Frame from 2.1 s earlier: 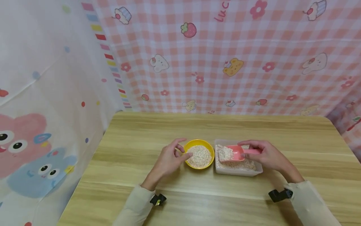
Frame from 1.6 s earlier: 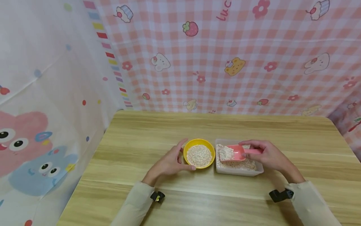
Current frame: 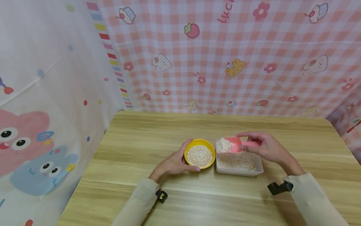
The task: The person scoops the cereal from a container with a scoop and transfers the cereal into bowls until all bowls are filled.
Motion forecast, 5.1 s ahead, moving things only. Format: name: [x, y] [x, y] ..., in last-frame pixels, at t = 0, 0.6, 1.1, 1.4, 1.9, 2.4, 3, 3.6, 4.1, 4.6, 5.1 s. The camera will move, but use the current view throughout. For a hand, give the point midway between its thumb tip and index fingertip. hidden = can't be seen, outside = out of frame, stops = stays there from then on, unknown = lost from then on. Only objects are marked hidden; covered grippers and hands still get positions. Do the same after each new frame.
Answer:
pink plastic scoop: [235, 145] [226, 143] [219, 145] [217, 146] [213, 147] [210, 147] [214, 146] [228, 142] [237, 146] [243, 150] [245, 154]
right hand: [235, 141] [226, 140] [219, 141] [216, 142] [211, 143] [208, 144] [213, 143] [228, 139] [237, 142] [241, 147] [243, 150]

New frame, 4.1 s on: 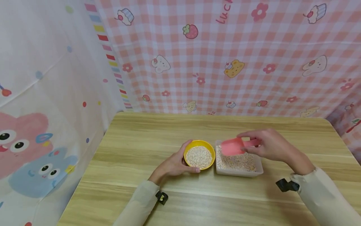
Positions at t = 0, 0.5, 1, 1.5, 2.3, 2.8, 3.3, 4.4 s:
pink plastic scoop: [237, 146] [242, 151] [245, 155] [244, 158] [241, 161] [238, 161] [235, 158] [232, 157]
left hand: [194, 152] [195, 152] [193, 148] [201, 145] [217, 154] stops
right hand: [236, 143] [240, 147] [243, 150] [242, 153] [238, 156] [235, 156] [233, 152] [232, 152]

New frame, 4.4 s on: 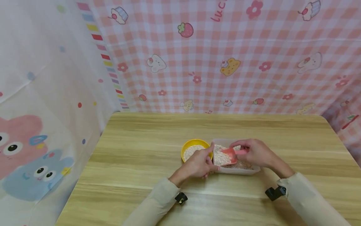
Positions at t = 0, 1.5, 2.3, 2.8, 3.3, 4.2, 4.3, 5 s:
pink plastic scoop: [230, 156] [232, 153] [233, 152] [233, 152] [233, 152] [233, 151] [233, 151] [229, 146]
left hand: [215, 153] [215, 153] [209, 150] [193, 148] [186, 150] [191, 151] stops
right hand: [229, 150] [232, 148] [233, 147] [233, 146] [234, 146] [234, 145] [234, 145] [230, 140]

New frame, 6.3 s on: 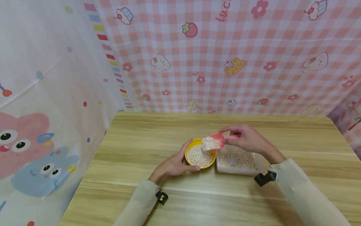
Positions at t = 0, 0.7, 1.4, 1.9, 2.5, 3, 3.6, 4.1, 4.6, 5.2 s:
pink plastic scoop: [218, 141] [214, 140] [215, 139] [219, 139] [230, 137] [243, 146] [245, 150] [242, 151] [241, 151] [238, 152]
right hand: [218, 137] [214, 136] [215, 136] [217, 135] [229, 134] [241, 141] [243, 146] [241, 146] [239, 145] [235, 148]

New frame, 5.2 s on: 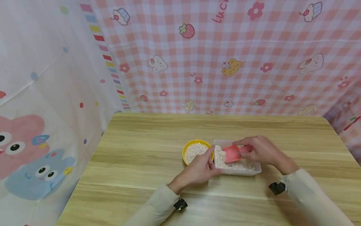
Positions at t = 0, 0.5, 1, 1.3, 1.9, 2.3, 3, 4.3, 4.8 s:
pink plastic scoop: [235, 153] [232, 157] [230, 159] [229, 159] [231, 156] [232, 156] [233, 155] stops
left hand: [216, 155] [216, 155] [216, 155] [216, 156] [216, 155] [216, 156] [216, 155] [205, 152] [191, 151]
right hand: [233, 148] [230, 152] [228, 154] [228, 153] [229, 152] [230, 151] [232, 149] [233, 147] [234, 146]

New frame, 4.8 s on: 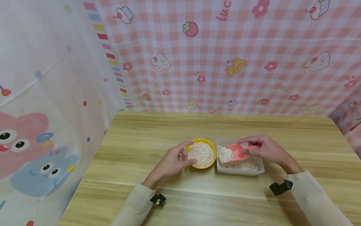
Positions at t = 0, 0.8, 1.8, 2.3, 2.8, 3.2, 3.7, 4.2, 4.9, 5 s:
pink plastic scoop: [237, 153] [238, 153] [238, 151] [235, 148] [225, 146] [219, 146] [214, 146] [212, 146] [214, 147] [214, 147]
right hand: [237, 146] [237, 146] [237, 144] [235, 142] [225, 140] [218, 141] [212, 141] [209, 141] [213, 143] [213, 143]

